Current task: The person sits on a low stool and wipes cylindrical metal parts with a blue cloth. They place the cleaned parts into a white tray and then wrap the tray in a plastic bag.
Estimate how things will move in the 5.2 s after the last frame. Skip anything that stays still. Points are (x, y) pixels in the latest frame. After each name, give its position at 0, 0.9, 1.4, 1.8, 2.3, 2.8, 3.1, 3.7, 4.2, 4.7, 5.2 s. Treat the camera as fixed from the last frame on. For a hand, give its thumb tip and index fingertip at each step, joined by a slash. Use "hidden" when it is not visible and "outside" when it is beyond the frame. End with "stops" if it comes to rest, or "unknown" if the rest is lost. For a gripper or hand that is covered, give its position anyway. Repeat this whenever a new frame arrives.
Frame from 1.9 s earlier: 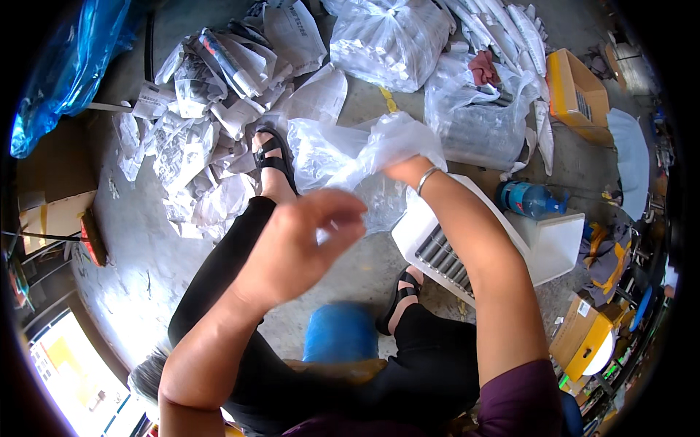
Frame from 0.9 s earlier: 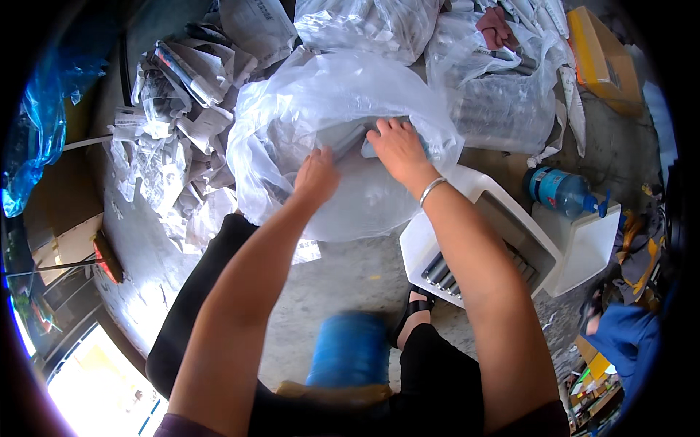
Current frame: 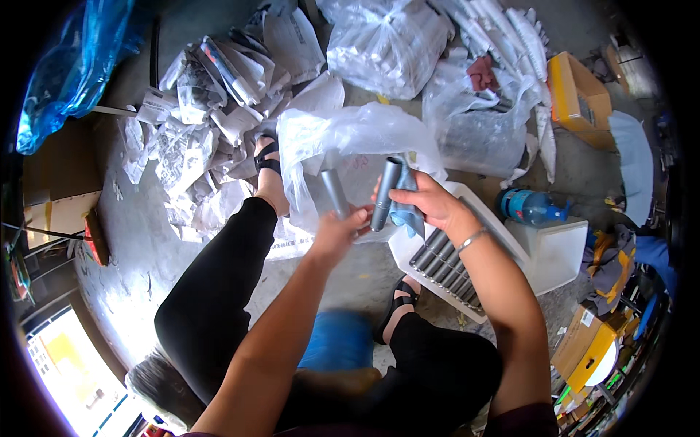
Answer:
blue cloth: (407, 202) (591, 327) (615, 253) (653, 281) (647, 272) (581, 235) (564, 233) (616, 289) (594, 290) (554, 268) (545, 292)
grey metal tube: (336, 194) (447, 262) (444, 261) (481, 273) (459, 250) (363, 259) (371, 185) (70, 319) (203, 234) (239, 219) (236, 224)
grey metal tube: (386, 193) (477, 228) (590, 279) (602, 283) (588, 276) (603, 212) (606, 163) (668, 258) (663, 248) (636, 198) (630, 221)
left hand: (366, 214)/(358, 214) (459, 344)/(461, 298) (488, 304)/(470, 266) (508, 318)/(488, 284) (481, 284)/(474, 265) (451, 271)/(443, 236) (453, 250)/(436, 220) (84, 299)/(93, 305) (221, 257)/(216, 263) (257, 238)/(254, 245) (249, 244)/(249, 249)
right hand: (389, 193)/(382, 178) (644, 297)/(609, 231) (656, 202)/(628, 198) unknown

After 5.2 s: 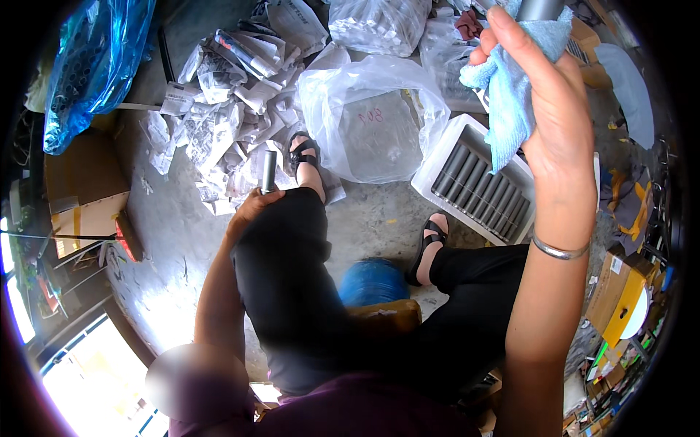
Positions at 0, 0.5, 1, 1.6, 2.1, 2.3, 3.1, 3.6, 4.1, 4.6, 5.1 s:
blue cloth: (511, 93) (519, 99) (414, 86) (369, 76) (377, 145) (360, 132) (352, 79) (385, 156) (441, 77) (468, 53) (457, 27)
grey metal tube: (269, 175) (268, 170) outside (254, 48) (243, 23) (241, 18) (271, 45) (244, 9) (215, 41) (337, 45) (272, 40)
grey metal tube: (536, 22) (540, 31) (421, 42) (329, 73) (336, 98) (332, 97) (327, 69) (345, 111) (432, 4) outside outside
left hand: (282, 192)/(282, 198) (281, 188)/(278, 191) outside (230, 20)/(269, 3) (235, 12)/outside (238, 6)/outside (252, 17)/(297, 7) (243, 7)/outside (238, 15)/outside (364, 45)/(377, 38) (353, 38)/(355, 33)
right hand: (499, 17)/(493, 16) (506, 19)/(494, 10) (401, 111)/(414, 85) (399, 93)/(403, 82) (354, 161)/(362, 140) (356, 140)/(368, 120) (384, 106)/(394, 86) (352, 175)/(366, 155) (421, 54)/(440, 57) (450, 9)/(437, 4) (444, 5)/(435, 4)

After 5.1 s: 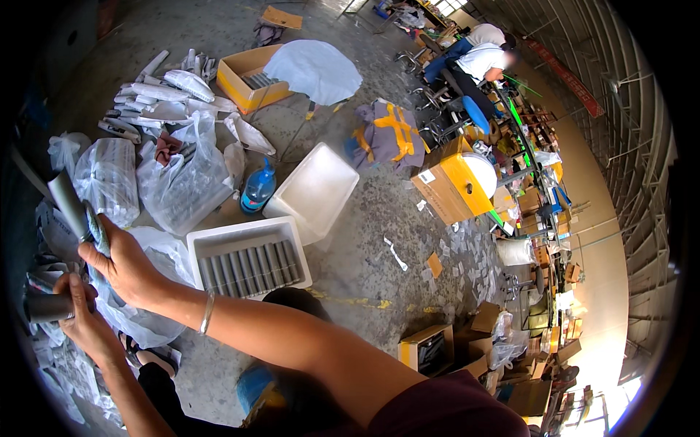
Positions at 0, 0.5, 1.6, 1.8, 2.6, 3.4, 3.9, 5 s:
blue cloth: (98, 240) (97, 243) (122, 232) (126, 219) (138, 209) (136, 213) (140, 220) (89, 279)
grey metal tube: (55, 307) (71, 289) (97, 279) (94, 275) (99, 281) (96, 283) (94, 283) (59, 311)
grey metal tube: (77, 216) (70, 230) (117, 227) (120, 230) (129, 231) (127, 229) (132, 231) hidden
left hand: (78, 280)/(78, 271) (88, 276)/(87, 256) (103, 279)/(118, 281) (106, 273)/(117, 280) (109, 278)/(123, 278) (102, 274)/(116, 280) (120, 280)/(117, 267) (42, 308)/(53, 264)
right hand: (82, 245)/(87, 230) (81, 248)/(87, 252) (96, 210)/(99, 218) (104, 193)/(107, 204) (118, 169)/(123, 189) (117, 173)/(122, 195) (124, 171)/(126, 197) (109, 280)/(106, 268)

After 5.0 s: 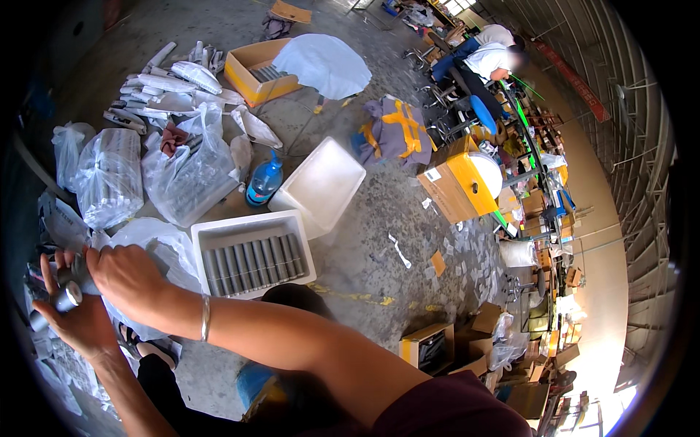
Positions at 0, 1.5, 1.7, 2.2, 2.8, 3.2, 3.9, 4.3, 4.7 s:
blue cloth: (85, 273) (118, 205) (122, 212) (128, 214) (125, 221) (131, 217) (117, 260) (128, 273) (138, 300)
grey metal tube: (55, 306) (154, 343) (154, 343) (156, 342) (158, 341) (160, 340) (124, 336) (105, 333) (94, 336)
grey metal tube: hidden (117, 244) (117, 245) (117, 242) (115, 243) (121, 233) (103, 199) (97, 240) (85, 286)
left hand: (38, 304)/(49, 258) (125, 287)/(130, 283) (117, 281)/(132, 281) (119, 279)/(116, 287) (119, 276)/(112, 267) (109, 278)/(123, 274) (129, 274)/(132, 269) (84, 269)/(88, 255) (49, 277)/(64, 263)
right hand: (106, 273)/(103, 261) (86, 193)/(94, 198) (99, 175)/(106, 186) (110, 168)/(117, 188) (114, 172)/(119, 194) (107, 178)/(113, 195) (89, 243)/(96, 236) (108, 288)/(114, 273) (126, 321)/(127, 305)

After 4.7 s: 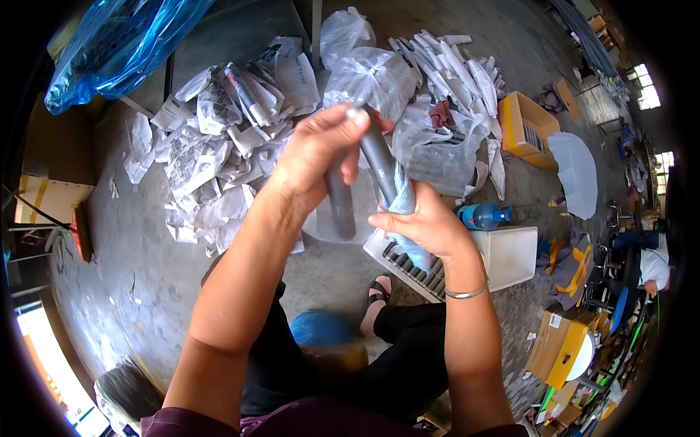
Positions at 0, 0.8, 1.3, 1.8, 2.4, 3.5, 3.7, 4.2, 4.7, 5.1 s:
blue cloth: (407, 219) (418, 192) (404, 208) (413, 192) (411, 191) (459, 177) (468, 179) stops
grey metal tube: (340, 197) (340, 180) (337, 158) (358, 123) (368, 110) (422, 166) (430, 166) (425, 167) (431, 166) (432, 164)
grey metal tube: (380, 158) (367, 142) (362, 139) (384, 115) (395, 106) (442, 176) (448, 176) stops
left hand: (366, 112)/(379, 121) (328, 82)/(360, 100) (277, 69)/(314, 79) (392, 155)/(397, 118) (404, 167)/(392, 126) (429, 238)/(437, 194) (423, 232)/(436, 199) (420, 233)/(427, 205) (421, 239)/(420, 206) (421, 223)/(425, 200)
right hand: (374, 218)/(386, 209) (399, 187)/(391, 182) (390, 190)/(383, 179) (398, 169)/(403, 153) (413, 163)/(397, 158) (447, 147)/(441, 137) (457, 146)/(449, 134) (451, 151)/(443, 130) (454, 152)/(443, 133) (456, 150)/(449, 128)

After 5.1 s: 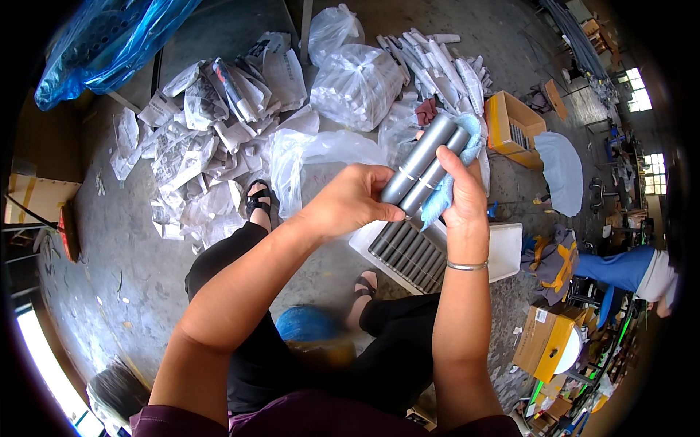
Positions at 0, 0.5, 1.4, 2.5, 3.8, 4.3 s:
blue cloth: (451, 180) (452, 177) (463, 164) (392, 168) (438, 209) (436, 214)
grey metal tube: (418, 162) (416, 155) (417, 154) (417, 144) (422, 152) (420, 160)
grey metal tube: (434, 173) (432, 174) (436, 166) (438, 146) (438, 166) (437, 173)
left hand: (407, 218)/(411, 196) (405, 210)/(419, 189) (421, 208)/(424, 185) (403, 207)/(408, 197) (412, 203)/(411, 178) (405, 217)/(405, 194)
right hand: (442, 148)/(436, 126) (441, 145)/(436, 130) (473, 140)/(477, 134) (415, 183)/(411, 163) (436, 164)/(431, 142) (428, 168)/(423, 154)

